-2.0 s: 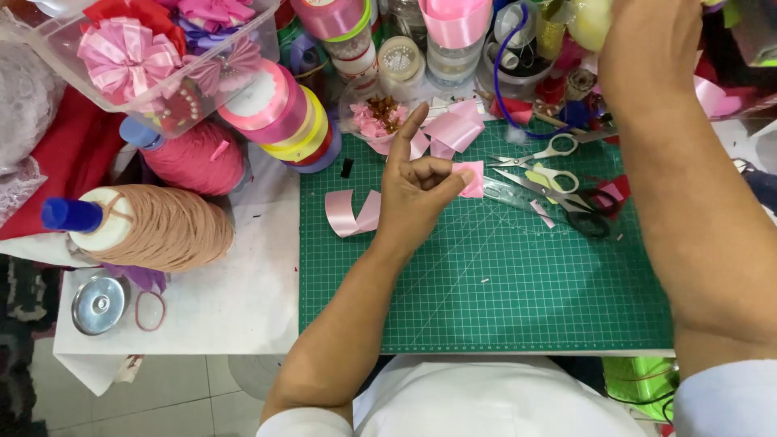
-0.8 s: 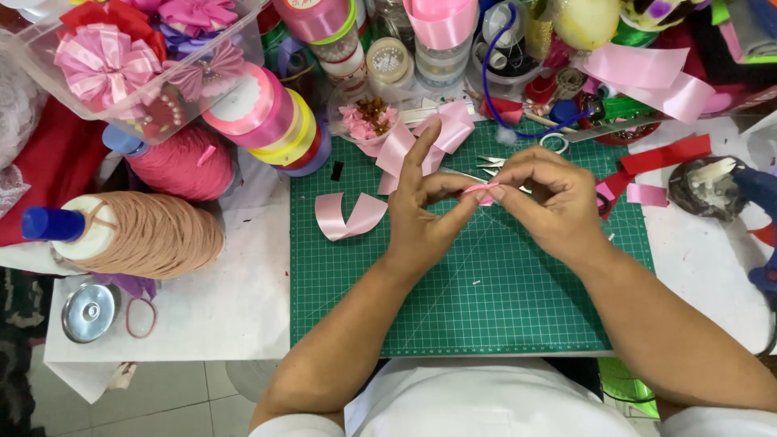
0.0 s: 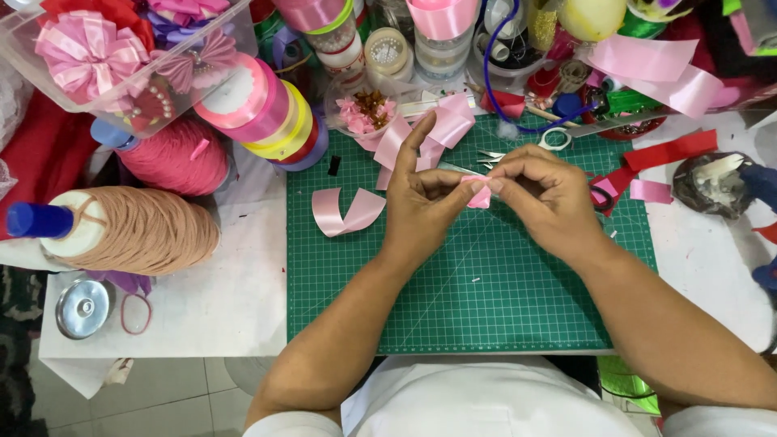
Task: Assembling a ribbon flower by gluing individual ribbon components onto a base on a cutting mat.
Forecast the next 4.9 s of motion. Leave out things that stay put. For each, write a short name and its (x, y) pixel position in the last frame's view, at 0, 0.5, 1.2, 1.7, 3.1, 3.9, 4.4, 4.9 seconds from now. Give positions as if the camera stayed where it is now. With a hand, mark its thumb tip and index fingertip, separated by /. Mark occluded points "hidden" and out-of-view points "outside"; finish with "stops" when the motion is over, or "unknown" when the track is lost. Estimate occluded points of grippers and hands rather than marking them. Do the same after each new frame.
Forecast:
left hand: (480, 183)/(432, 115) (465, 179)/(416, 108) (469, 183)/(427, 112) (468, 186)/(429, 115) (483, 185)/(471, 171) (487, 191)/(424, 127) (491, 189)/(424, 117) (492, 195)/(429, 121)
right hand: (493, 182)/(488, 179) (501, 183)/(495, 170) (495, 188)/(482, 180) (495, 188)/(483, 181) (513, 178)/(494, 179) (497, 184)/(497, 180) stops

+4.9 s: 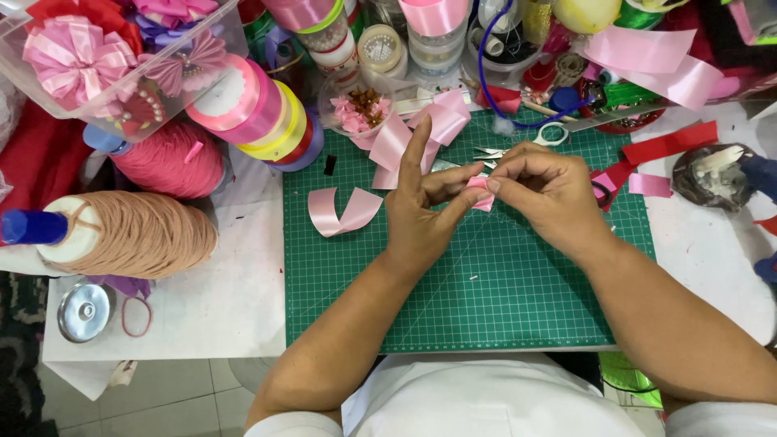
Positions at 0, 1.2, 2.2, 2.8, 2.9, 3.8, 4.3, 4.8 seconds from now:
left hand: (487, 192)/(421, 118) (479, 180)/(412, 116) (475, 183)/(424, 131) (475, 185)/(419, 124) (474, 185)/(419, 125) (470, 187)/(415, 126) (473, 186)/(421, 127) (478, 185)/(424, 126)
right hand: (489, 182)/(486, 180) (477, 193)/(478, 187) (488, 183)/(486, 183) stops

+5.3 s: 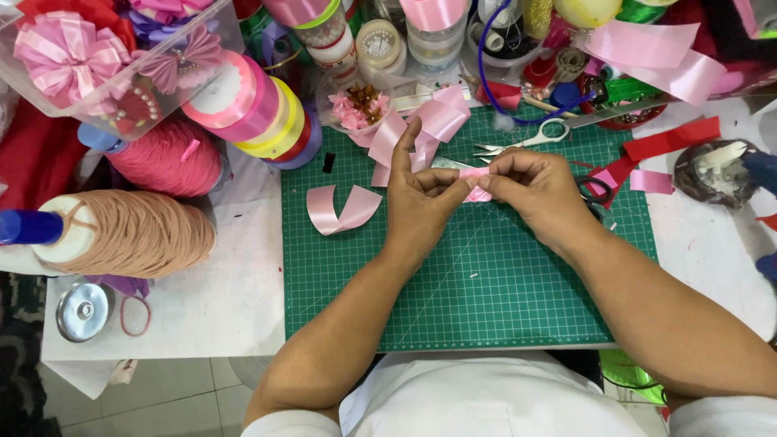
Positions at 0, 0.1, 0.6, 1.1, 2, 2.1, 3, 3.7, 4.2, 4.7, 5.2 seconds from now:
left hand: (472, 182)/(416, 121) (472, 182)/(417, 121) (476, 184)/(419, 116) (465, 175)/(419, 114) (473, 182)/(418, 112) (472, 182)/(419, 112) (469, 191)/(430, 113) (473, 179)/(414, 104) (477, 182)/(417, 107) (480, 182)/(417, 107) (461, 172)/(398, 102)
right hand: (480, 184)/(481, 183) (480, 184)/(481, 183) (486, 179)/(484, 175) (487, 174)/(486, 170) (483, 175)/(482, 173) (483, 177)/(482, 174) (480, 184)/(483, 183) (480, 183)/(480, 183) (483, 185)/(482, 186) (487, 183)/(484, 181) (495, 176)/(484, 161)

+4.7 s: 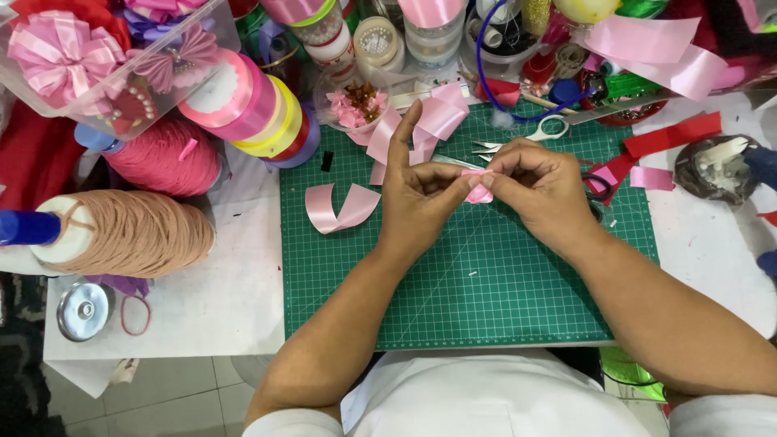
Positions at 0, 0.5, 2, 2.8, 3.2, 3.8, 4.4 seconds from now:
small folded pink satin ribbon: (478, 186) (462, 179) stops
left hand: (478, 179)/(415, 105) (459, 170)/(395, 99) (450, 170)/(397, 104) (462, 169)/(393, 109) (457, 167)/(390, 113) (457, 167)/(394, 115) (455, 169)/(402, 104)
right hand: (485, 181)/(483, 179) (493, 174)/(482, 158) (485, 182)/(479, 173) (470, 186)/(469, 193) (465, 190)/(469, 198) (459, 198)/(467, 202) (498, 171)/(484, 164)

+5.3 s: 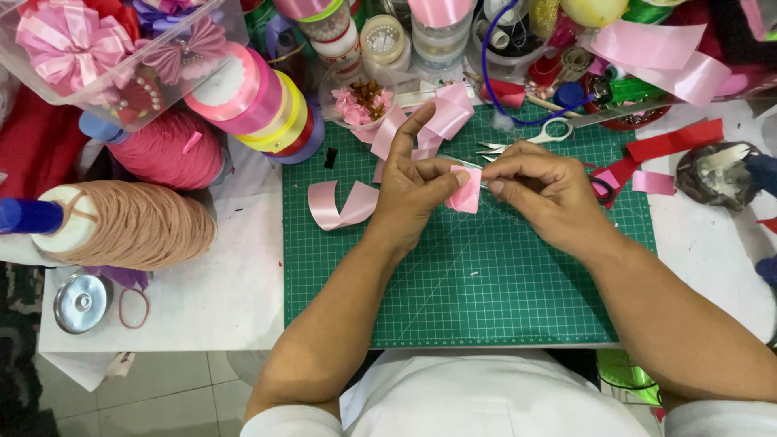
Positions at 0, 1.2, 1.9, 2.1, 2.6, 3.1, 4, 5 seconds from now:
left hand: (462, 178)/(432, 109) (463, 181)/(436, 110) (465, 180)/(439, 127) (468, 180)/(439, 134) (468, 181)/(443, 132) (466, 179)/(441, 133) (471, 181)/(445, 132) (457, 172)/(432, 129)
right hand: (491, 183)/(480, 175) (491, 183)/(480, 174) (488, 183)/(480, 175) (488, 182)/(480, 177) (486, 180)/(480, 177) (486, 181)/(479, 174) (481, 183)/(474, 168) (683, 87)/(683, 96)

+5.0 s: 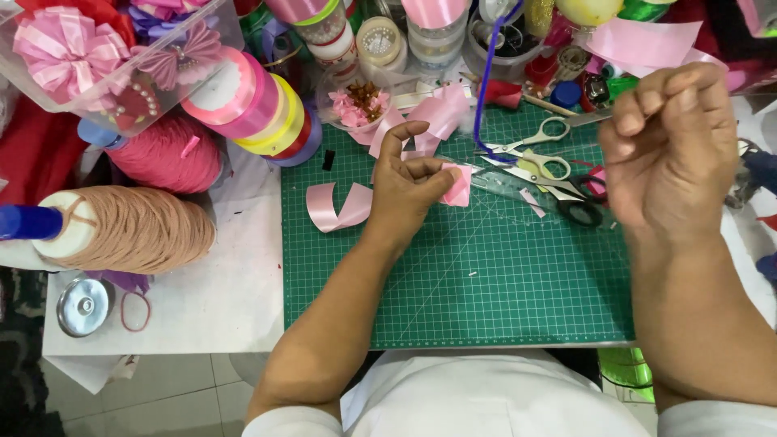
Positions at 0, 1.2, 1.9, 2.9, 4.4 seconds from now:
small folded pink satin ribbon: (456, 185) (415, 172) (459, 199) (463, 206) (437, 170)
left hand: (454, 173)/(428, 130) (420, 154)/(410, 115) (459, 186)/(447, 142) (468, 195)/(453, 143) (431, 159)/(396, 118)
right hand: (676, 86)/(677, 95) (670, 96)/(677, 98) (485, 196)/(477, 174) (481, 197)/(473, 180) (660, 105)/(661, 111)

